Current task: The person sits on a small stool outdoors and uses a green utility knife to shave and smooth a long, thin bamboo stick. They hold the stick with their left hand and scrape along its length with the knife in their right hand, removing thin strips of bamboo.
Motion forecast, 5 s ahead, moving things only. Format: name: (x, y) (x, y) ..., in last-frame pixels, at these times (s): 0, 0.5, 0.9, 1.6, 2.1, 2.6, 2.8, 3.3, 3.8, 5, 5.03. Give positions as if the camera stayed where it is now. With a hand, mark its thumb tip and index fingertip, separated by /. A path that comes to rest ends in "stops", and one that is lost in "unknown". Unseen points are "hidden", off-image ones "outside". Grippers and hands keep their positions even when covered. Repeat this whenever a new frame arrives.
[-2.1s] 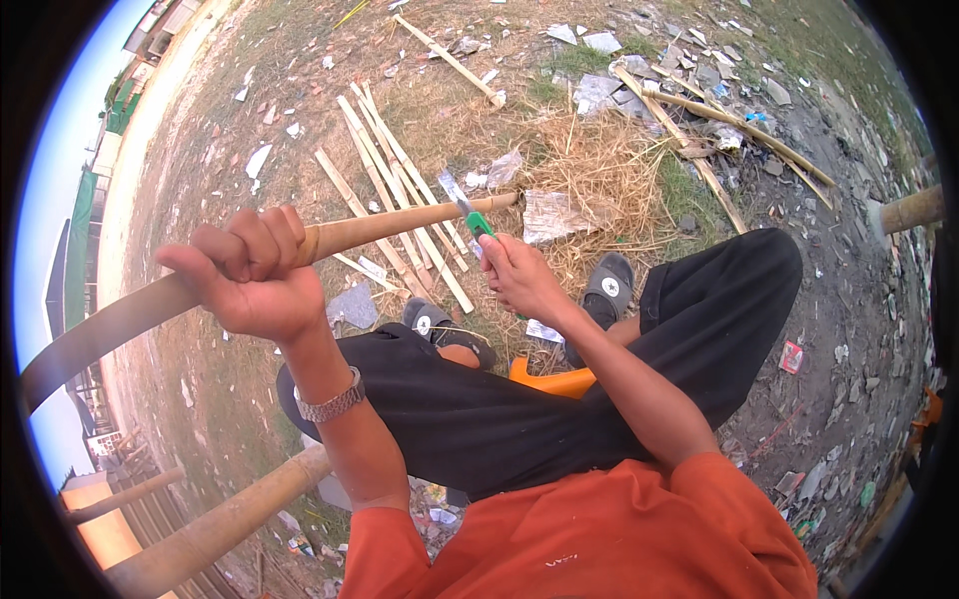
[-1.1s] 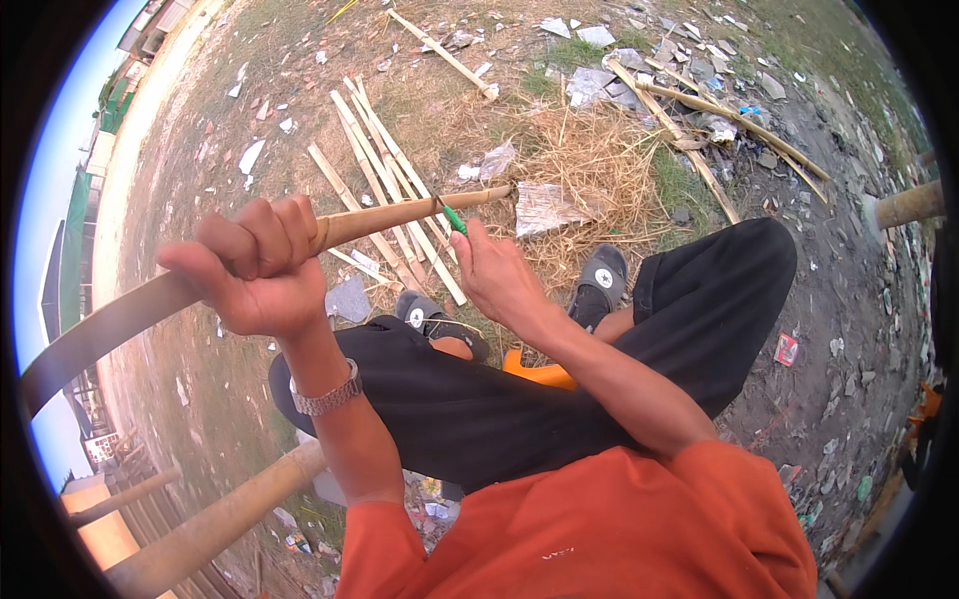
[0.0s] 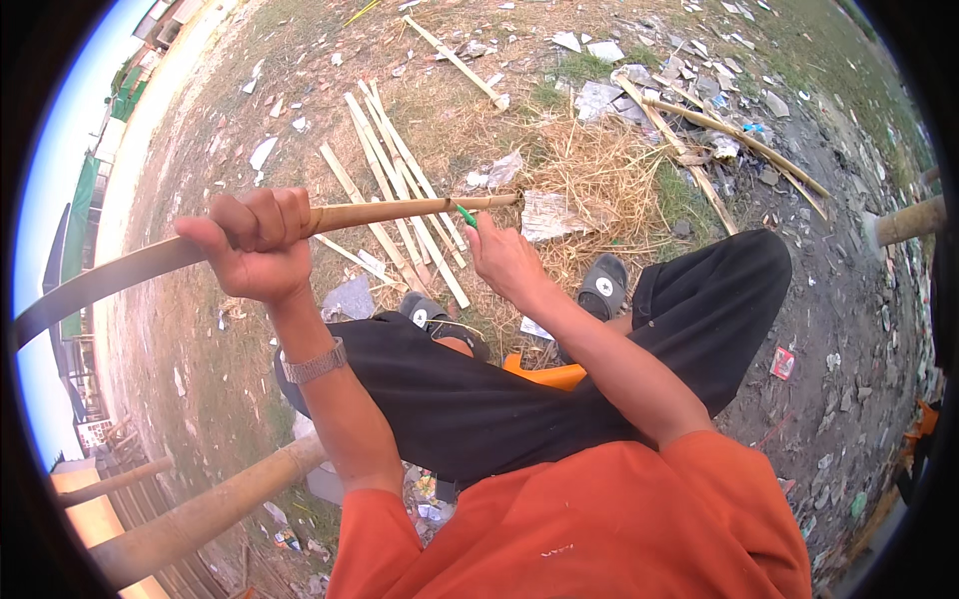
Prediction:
long thin bamboo stick: (325, 219) (324, 218) (327, 213) (321, 218) (327, 204) (314, 210) (303, 211) (309, 235) (324, 159) (325, 149) (329, 146)
green utility knife: (468, 217) (501, 219) (474, 213) (466, 205) (489, 214) (484, 213) (480, 209) (489, 211) (499, 205) (426, 216) (438, 210)
left hand: (175, 234)/(244, 247) (180, 220)/(246, 239) (178, 219)/(245, 239) (177, 228)/(241, 243) (178, 231)/(246, 249) (170, 232)/(230, 254) (170, 226)/(226, 249) (181, 253)/(240, 271) (194, 145)/(254, 181) (174, 191)/(262, 218) (174, 191)/(263, 216)
right hand: (472, 230)/(485, 233) (508, 232)/(518, 243) (492, 219)/(495, 246) (477, 213)/(479, 232) (495, 221)/(502, 237) (488, 220)/(502, 230) (486, 218)/(501, 225) (493, 221)/(512, 230) (506, 211)/(516, 215) (443, 213)/(453, 238) (448, 214)/(458, 238)

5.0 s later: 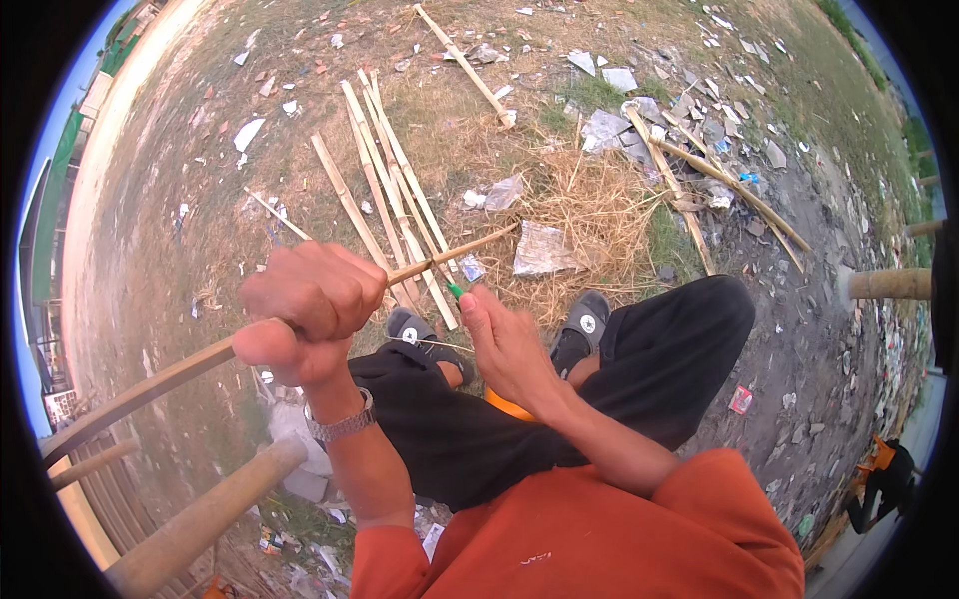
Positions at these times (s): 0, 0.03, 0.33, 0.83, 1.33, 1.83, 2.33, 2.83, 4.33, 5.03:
long thin bamboo stick: (390, 279) (395, 277) (400, 286) (404, 287) (410, 282) (391, 256) (407, 277) (428, 277) (417, 236) (360, 221)
green utility knife: (454, 291) (464, 283) (460, 285) (466, 273) (485, 266) (462, 248) (474, 259) (487, 269) (481, 249) (476, 224)
left hand: (217, 352)/(309, 334) (219, 354)/(312, 335) (236, 356)/(312, 339) (241, 336)/(314, 326) (241, 327)/(320, 322) (219, 254)/(303, 281) (239, 280)/(313, 299) (247, 342)/(331, 329) (230, 275)/(310, 286) (187, 206)/(263, 248)
right hand: (475, 296)/(476, 311) (477, 294)/(480, 310) (464, 299)/(472, 312) (479, 290)/(483, 305) (494, 277)/(497, 289) (476, 260)/(484, 279) (558, 290)/(560, 311) (492, 277)/(499, 305) (491, 257)/(492, 285) (485, 231)/(483, 261)

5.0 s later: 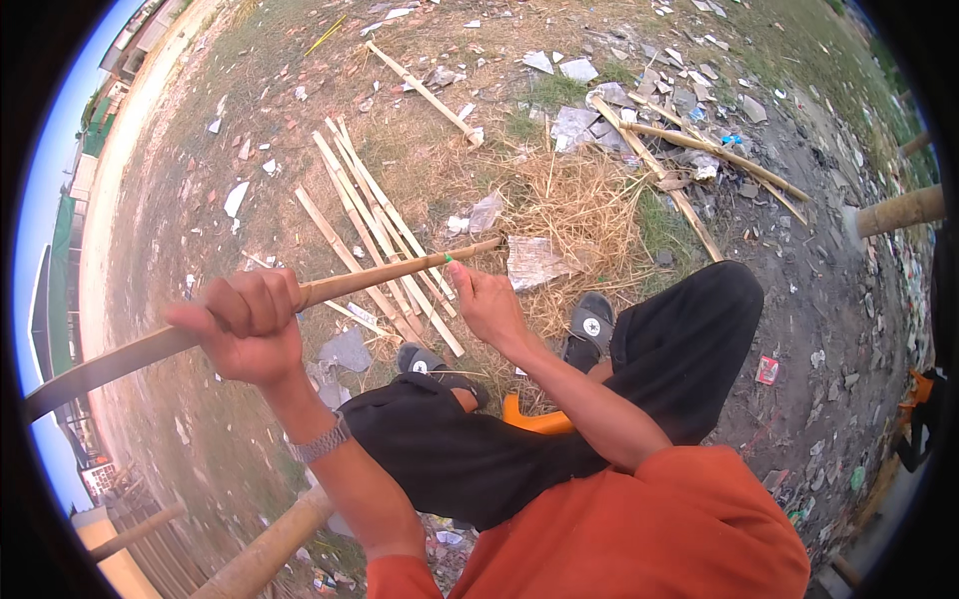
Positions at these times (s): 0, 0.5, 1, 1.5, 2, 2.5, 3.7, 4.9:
long thin bamboo stick: (312, 294) (330, 291) (327, 300) (331, 310) (319, 307) (335, 306) (334, 303) (339, 298)
green utility knife: (448, 258) (507, 265) (498, 263) (489, 262) (517, 200) (594, 275) (439, 288) (480, 274)
left hand: (165, 314)/(236, 334) (172, 337)/(246, 351) (169, 348)/(246, 350) (177, 373)/(252, 366) (178, 326)/(244, 346) (183, 346)/(259, 354) (184, 326)/(261, 349) (182, 320)/(262, 340)
right hand: (456, 263)/(463, 292) (505, 267)/(523, 282) (499, 279)/(508, 297) (492, 266)/(512, 281) (514, 205)/(540, 219) (543, 253)/(564, 267) (450, 296)/(461, 316) (481, 274)/(485, 291)

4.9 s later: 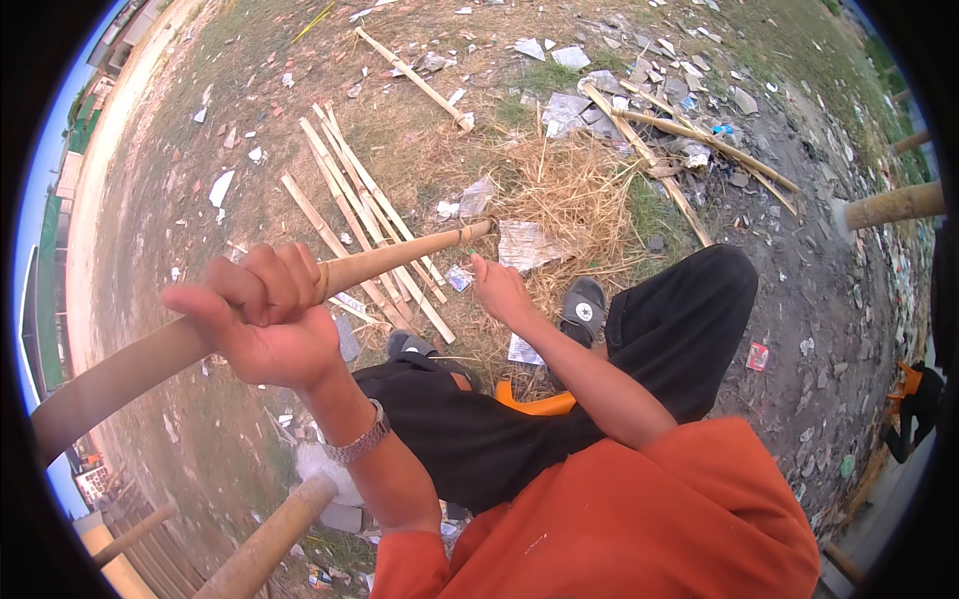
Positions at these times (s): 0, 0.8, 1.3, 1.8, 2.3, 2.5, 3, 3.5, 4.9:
green utility knife: (470, 258) (483, 246) (457, 241) (432, 295) (434, 284) (447, 269) (445, 268) (460, 262) (400, 308)
left hand: (166, 303)/(251, 323) (168, 313)/(243, 335) (177, 366)/(268, 356) (186, 365)/(270, 354) (183, 361)/(271, 350) (175, 352)/(260, 348) (179, 352)/(268, 345) (170, 340)/(252, 346) (171, 328)/(252, 338)
right hand: (472, 258)/(475, 275) (486, 251)/(503, 265) (468, 245)/(472, 275) (436, 308)/(451, 320) (444, 293)/(454, 310) (453, 278)/(463, 295) (453, 279)/(461, 298) (467, 267)/(472, 284) (417, 317)/(427, 337)

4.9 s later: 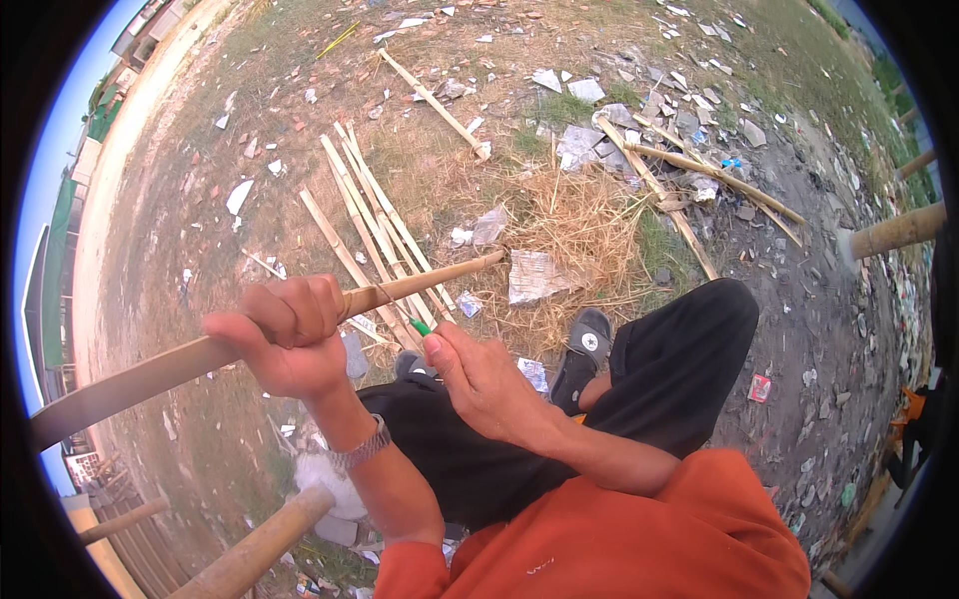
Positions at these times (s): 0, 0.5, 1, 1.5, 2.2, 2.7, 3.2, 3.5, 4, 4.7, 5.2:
long thin bamboo stick: (352, 302) (356, 305) (365, 299) (355, 300) (360, 301) (373, 302) (373, 312) (367, 311) (372, 299) (357, 293) (345, 296)
green utility knife: (420, 326) (459, 302) (435, 312) (462, 301) (468, 289) (449, 296) (434, 320) (454, 311) (459, 295) (457, 296) (443, 294)
left hand: (203, 324)/(280, 342) (206, 348)/(284, 349) (206, 331)/(285, 341) (199, 331)/(278, 343) (203, 331)/(280, 342) (208, 359)/(291, 352) (216, 376)/(298, 368) (210, 363)/(286, 357) (208, 340)/(286, 348) (192, 318)/(269, 339) (185, 307)/(263, 338)
right hand: (436, 336)/(442, 356) (466, 312)/(475, 326) (453, 318)/(455, 335) (469, 309)/(475, 323) (475, 298)/(481, 310) (458, 307)/(466, 326) (448, 334)/(459, 347) (459, 323)/(469, 331) (465, 307)/(471, 318) stops

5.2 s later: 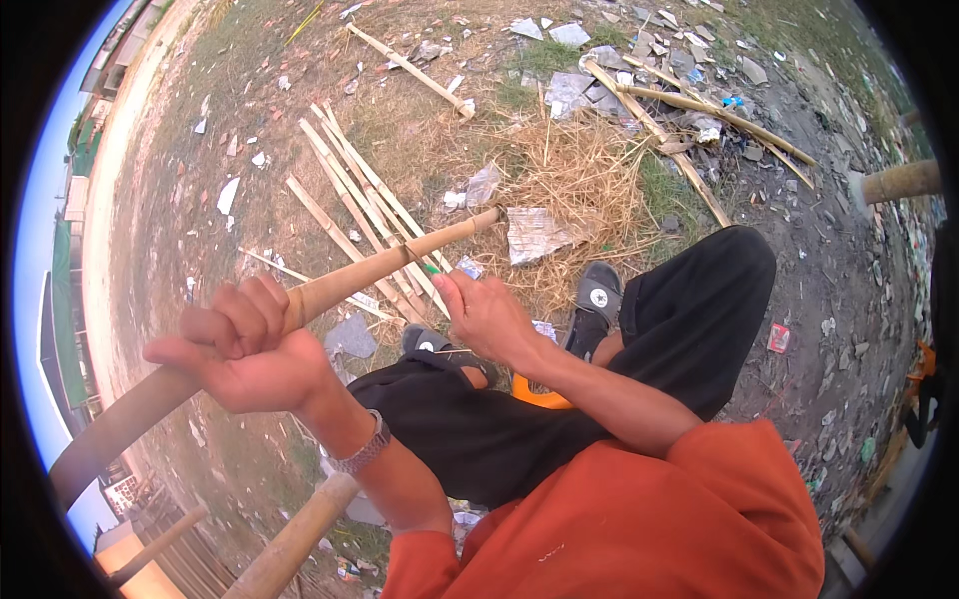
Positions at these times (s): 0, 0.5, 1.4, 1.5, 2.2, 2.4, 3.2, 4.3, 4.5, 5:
long thin bamboo stick: (303, 302) (305, 299) (322, 297) (327, 295) (314, 310) (324, 315) (316, 313) (327, 305) (331, 309) (315, 307)
green utility knife: (430, 270) (456, 252) (474, 250) (480, 246) (420, 285) (429, 302) (450, 272) (444, 277) (462, 274) (437, 278)
left hand: (146, 352)/(228, 361) (150, 353)/(229, 356) (158, 364)/(240, 362) (156, 362)/(240, 360) (161, 377)/(242, 370) (170, 409)/(258, 378) (165, 392)/(246, 370) (168, 409)/(257, 380) (165, 409)/(254, 380) (152, 380)/(233, 367)
right hand: (450, 277)/(461, 292) (465, 265)/(478, 279) (487, 255)/(497, 271) (488, 253)/(497, 269) (437, 302)/(445, 292) (436, 319)/(455, 317) (451, 289)/(467, 291) (452, 296)/(470, 297) (457, 292)/(474, 292) (454, 291)/(472, 288)

